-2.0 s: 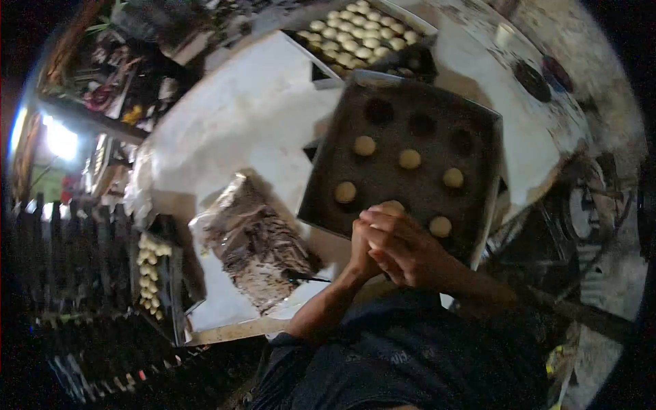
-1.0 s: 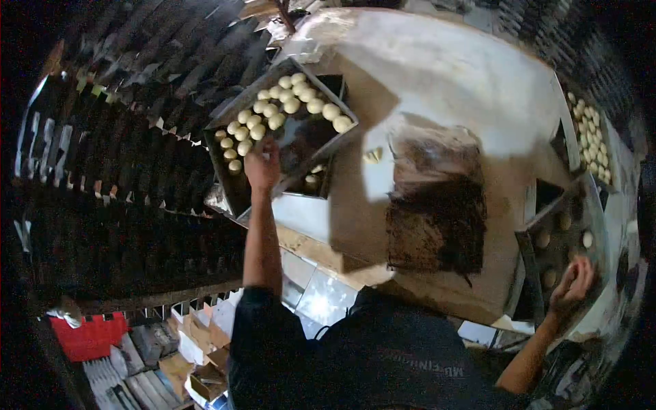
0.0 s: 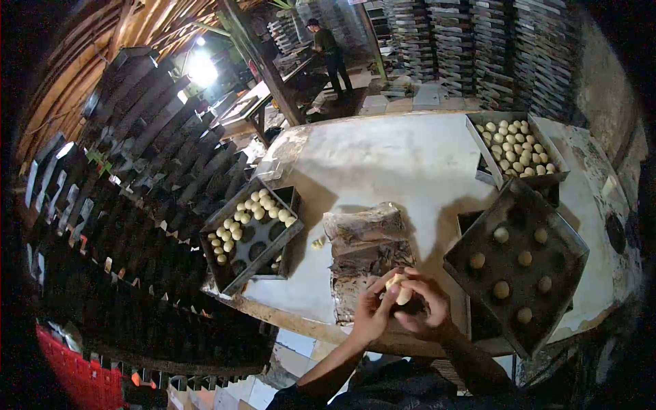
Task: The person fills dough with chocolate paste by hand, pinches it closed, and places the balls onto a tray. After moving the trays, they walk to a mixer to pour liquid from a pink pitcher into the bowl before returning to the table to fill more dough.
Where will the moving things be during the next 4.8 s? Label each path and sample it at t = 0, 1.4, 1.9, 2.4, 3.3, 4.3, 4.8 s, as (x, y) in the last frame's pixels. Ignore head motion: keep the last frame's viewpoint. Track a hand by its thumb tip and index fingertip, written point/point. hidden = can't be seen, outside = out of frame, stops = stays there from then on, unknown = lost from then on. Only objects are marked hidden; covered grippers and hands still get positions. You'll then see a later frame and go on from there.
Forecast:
pale dough ball: (399, 289) (298, 312) (321, 286) (325, 285) (306, 314) (263, 395) (445, 336)
chocolate-coated spoon: hidden (379, 287) (371, 289) (367, 276) (391, 316) stops
left hand: (398, 289)/(397, 272) (288, 311)/(303, 306) (314, 285)/(322, 278) (318, 283)/(325, 275) (302, 318)/(311, 304) (261, 407)/(273, 381) (467, 359)/(442, 298)
right hand: (404, 304)/(405, 283) (385, 303)/(384, 288) (379, 291)/(373, 287) (371, 285)/(370, 277) (307, 324)/(316, 317) (268, 405)/(264, 396) (456, 350)/(461, 338)

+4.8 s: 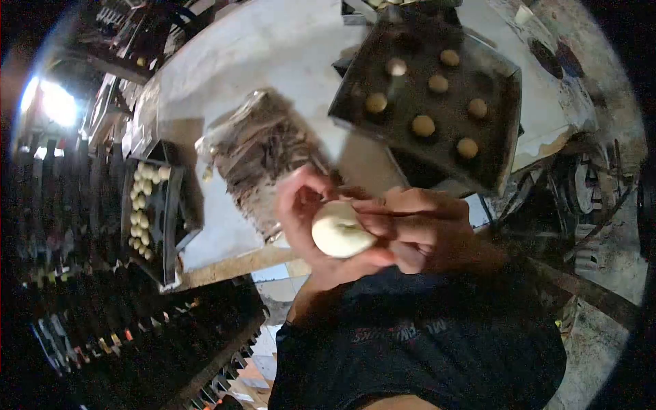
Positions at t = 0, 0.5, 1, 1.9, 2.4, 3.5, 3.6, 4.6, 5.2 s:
pale dough ball: (341, 230) (458, 106) (484, 76) stops
pale dough ball: hidden hidden hidden (142, 181) (274, 155) (255, 321) (237, 318) (210, 242) (241, 209)
chocolate-coated spoon: (311, 206) (311, 206) (311, 206) (311, 206) (311, 206) (311, 206) (309, 209) (273, 162) (275, 197)
left hand: (392, 260)/(302, 174) (440, 139)/(429, 129) (383, 118)/(373, 101) (146, 176)/(139, 177) (281, 172)/(250, 138) (248, 322)/(259, 317) (233, 319)/(243, 312) (212, 249)/(216, 236) (230, 213)/(242, 202)
right hand: (376, 241)/(368, 225) (445, 126)/(441, 104) (474, 85)/(480, 65) (368, 126)/(372, 119) (286, 173)/(276, 148) (301, 242)/(300, 237) (327, 227)/(326, 219) (275, 189)/(270, 163) (282, 205)/(269, 196)

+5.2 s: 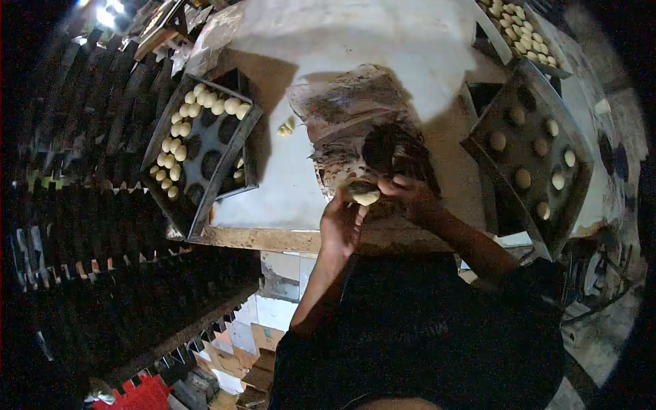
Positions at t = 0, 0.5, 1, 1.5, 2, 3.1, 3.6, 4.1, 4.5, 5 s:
pale dough ball: (363, 193) (313, 232) (273, 354) (317, 340) (496, 221) hidden (530, 95) stops
chocolate-coated spoon: (373, 186) (419, 206) stops
left hand: (339, 189)/(352, 181) (284, 258)/(297, 229) (267, 390)/(258, 355) (342, 361)/(297, 350) (558, 249)/(526, 193) (477, 108)/(474, 91) (362, 203)/(353, 199) (222, 337)/(215, 335) (222, 333)/(222, 333) (210, 260)/(210, 262)
right hand: (389, 200)/(379, 185) (330, 245)/(328, 235) (274, 382)/(269, 379) (325, 376)/(320, 372) (530, 251)/(550, 234) (522, 101)/(523, 90) (526, 118)/(526, 98) (273, 302)/(253, 293) (208, 317)/(206, 313) (240, 245)/(243, 244)

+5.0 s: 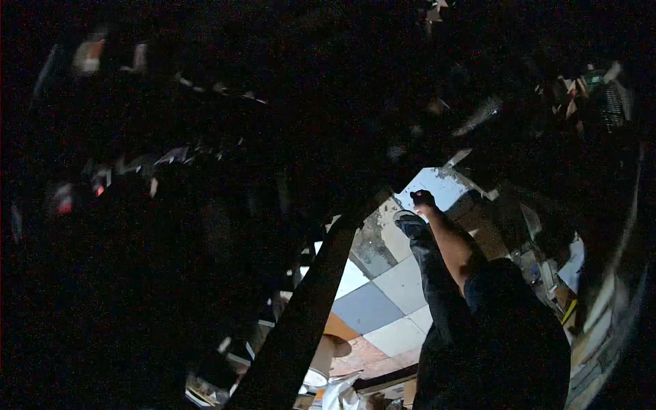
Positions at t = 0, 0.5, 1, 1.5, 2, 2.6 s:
dark square metal baking tray: hidden (393, 165) (491, 376) hidden hidden hidden
left hand: (364, 195)/(357, 194) (361, 199)/(355, 198) (346, 325)/(342, 319) (389, 369)/(390, 361) (442, 369)/(443, 364) (480, 375)/(480, 375)
right hand: (408, 196)/(411, 197) (420, 158)/(418, 160) (488, 383)/(496, 391) unknown

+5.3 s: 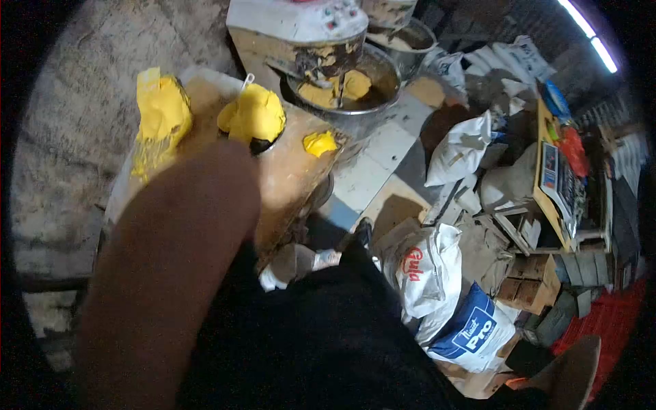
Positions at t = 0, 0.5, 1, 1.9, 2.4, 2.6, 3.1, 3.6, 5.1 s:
pink plastic pitcher: hidden outside outside outside outside outside outside (417, 12) (418, 35)

